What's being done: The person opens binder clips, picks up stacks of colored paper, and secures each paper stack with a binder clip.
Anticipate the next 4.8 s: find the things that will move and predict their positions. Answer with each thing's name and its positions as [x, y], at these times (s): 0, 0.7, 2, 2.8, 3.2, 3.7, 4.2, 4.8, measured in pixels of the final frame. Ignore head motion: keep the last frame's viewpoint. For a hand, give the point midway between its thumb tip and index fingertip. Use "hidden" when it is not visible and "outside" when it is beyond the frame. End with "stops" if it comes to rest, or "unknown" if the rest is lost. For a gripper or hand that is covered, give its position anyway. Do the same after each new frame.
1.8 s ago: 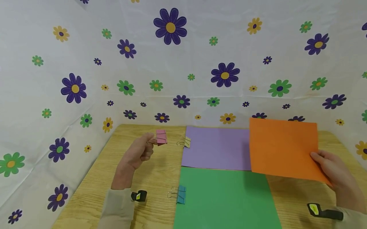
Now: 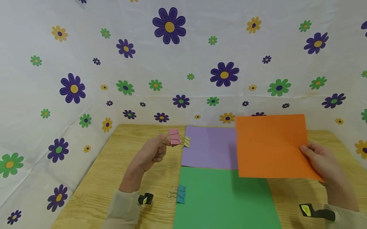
pink binder clip: [174, 137] [175, 139] [174, 138] [173, 140] [174, 137] [174, 135] [177, 135] [182, 141]
orange paper stack: [274, 147] [268, 149] [267, 150] [267, 151] [266, 151] [266, 150] stops
left hand: [163, 139] [165, 138] [167, 139] [165, 142] [167, 141] [166, 139] [169, 142] [171, 148]
right hand: [283, 145] [279, 145] [279, 146] [279, 146] [279, 145] [279, 144] [279, 143] [275, 143]

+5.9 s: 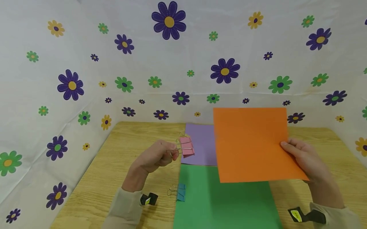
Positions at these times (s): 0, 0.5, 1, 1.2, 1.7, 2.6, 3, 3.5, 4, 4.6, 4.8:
pink binder clip: [186, 146] [188, 148] [190, 149] [190, 150] [191, 151] [192, 153] [193, 154] [192, 154] [190, 150] [191, 148] [191, 147]
orange paper stack: [254, 144] [250, 145] [243, 150] [240, 153] [237, 155] [231, 159] [228, 160] [227, 161] [226, 159] [224, 154] [224, 153]
left hand: [170, 152] [167, 153] [165, 153] [166, 154] [167, 155] [173, 159] [174, 159] [173, 158] [173, 154] [170, 151] [171, 149]
right hand: [268, 142] [265, 142] [257, 143] [255, 144] [253, 144] [248, 147] [246, 148] [244, 148] stops

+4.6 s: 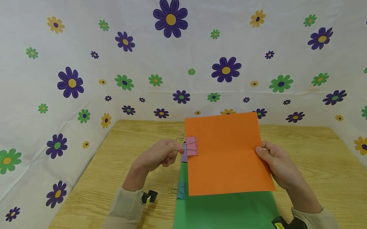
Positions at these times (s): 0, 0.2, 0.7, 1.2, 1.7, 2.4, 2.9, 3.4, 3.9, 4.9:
pink binder clip: [192, 146] [192, 145] [193, 146] [192, 147] [194, 147] [200, 148] [215, 150] [236, 149] [246, 151] [262, 156]
orange paper stack: [225, 153] [225, 152] [226, 154] [226, 156] [226, 157] [233, 157] [249, 160] [270, 160] [281, 161] [295, 165]
left hand: [171, 149] [172, 148] [173, 148] [173, 147] [174, 148] [181, 149] [197, 151] [215, 150] [226, 151] [236, 154]
right hand: [243, 147] [243, 147] [243, 148] [243, 152] [244, 152] [251, 152] [265, 153] [285, 152] [293, 154] [304, 161]

